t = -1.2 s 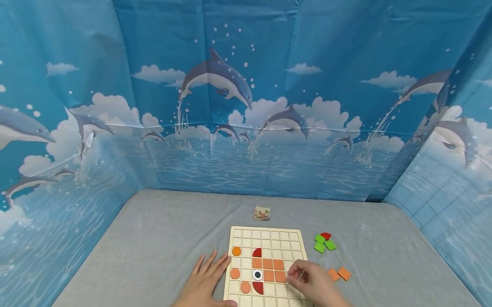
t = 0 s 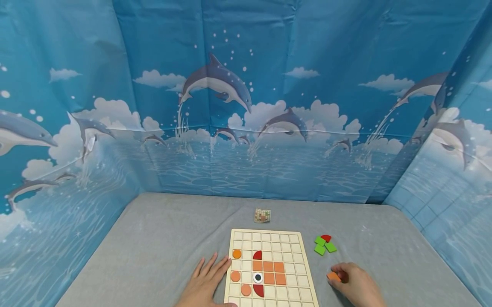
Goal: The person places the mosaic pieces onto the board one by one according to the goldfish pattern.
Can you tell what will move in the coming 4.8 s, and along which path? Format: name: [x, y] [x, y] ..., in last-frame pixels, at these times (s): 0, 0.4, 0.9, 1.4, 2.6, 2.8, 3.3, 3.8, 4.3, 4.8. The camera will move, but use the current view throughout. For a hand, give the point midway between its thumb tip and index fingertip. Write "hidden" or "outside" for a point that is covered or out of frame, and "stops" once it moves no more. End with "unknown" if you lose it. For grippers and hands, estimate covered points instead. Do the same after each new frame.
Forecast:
orange square tile: [333, 277] [331, 279] [330, 280] [329, 281] [297, 284] [288, 287] [274, 291] [271, 291] stops
right hand: [337, 278] [334, 280] [335, 284] [336, 282] [305, 284] [296, 285] [282, 289] [279, 292] stops

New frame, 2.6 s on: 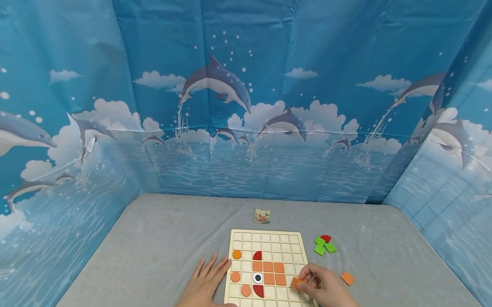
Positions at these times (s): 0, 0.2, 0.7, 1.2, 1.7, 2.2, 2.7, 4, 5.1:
orange square tile: [297, 284] [288, 287] [274, 291] [271, 292] stops
right hand: [305, 284] [296, 285] [282, 290] [279, 292] [279, 291] [279, 293] [280, 294] [338, 272] [348, 281]

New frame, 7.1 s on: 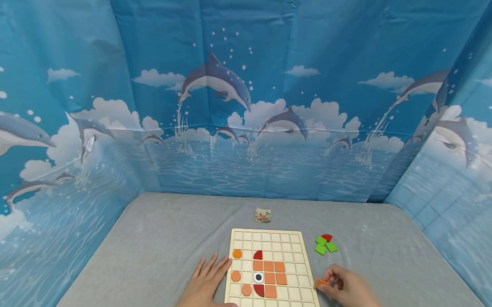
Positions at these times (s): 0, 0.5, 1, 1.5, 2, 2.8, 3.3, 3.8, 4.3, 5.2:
orange square tile: [321, 284] [294, 291] [286, 293] stops
right hand: [328, 285] [302, 290] [294, 292] [292, 292] [292, 290] [292, 290] [292, 292] [296, 278] [318, 245] [334, 238]

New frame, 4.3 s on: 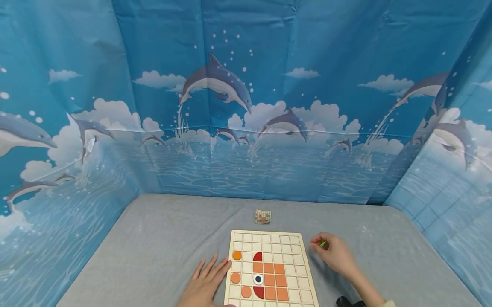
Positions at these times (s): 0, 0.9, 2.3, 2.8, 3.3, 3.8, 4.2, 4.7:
red quarter-circle tile: [327, 239] [327, 238] [335, 238] [333, 239] [324, 246] [321, 252] [323, 254] [323, 259]
right hand: [318, 246] [334, 239] [342, 239] [339, 239] [328, 243] [327, 253] [327, 256] [330, 263]

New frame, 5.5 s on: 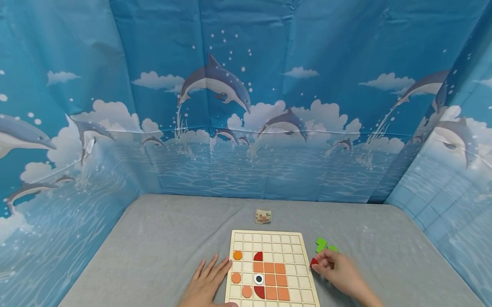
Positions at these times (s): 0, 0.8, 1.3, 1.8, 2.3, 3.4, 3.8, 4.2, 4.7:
red quarter-circle tile: [314, 263] [296, 287] [296, 292] stops
right hand: [321, 265] [305, 286] [304, 288] [301, 286] [302, 291] [300, 296] [311, 272] [334, 251] [341, 252]

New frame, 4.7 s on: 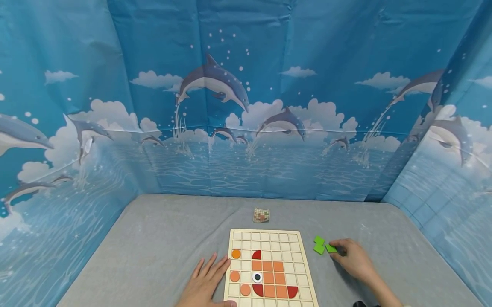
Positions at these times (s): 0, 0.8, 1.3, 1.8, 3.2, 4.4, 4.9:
green square tile: [331, 248] [333, 250] [335, 254] [333, 256] [288, 246] stops
right hand: [338, 250] [338, 252] [340, 256] [338, 256] [297, 244] stops

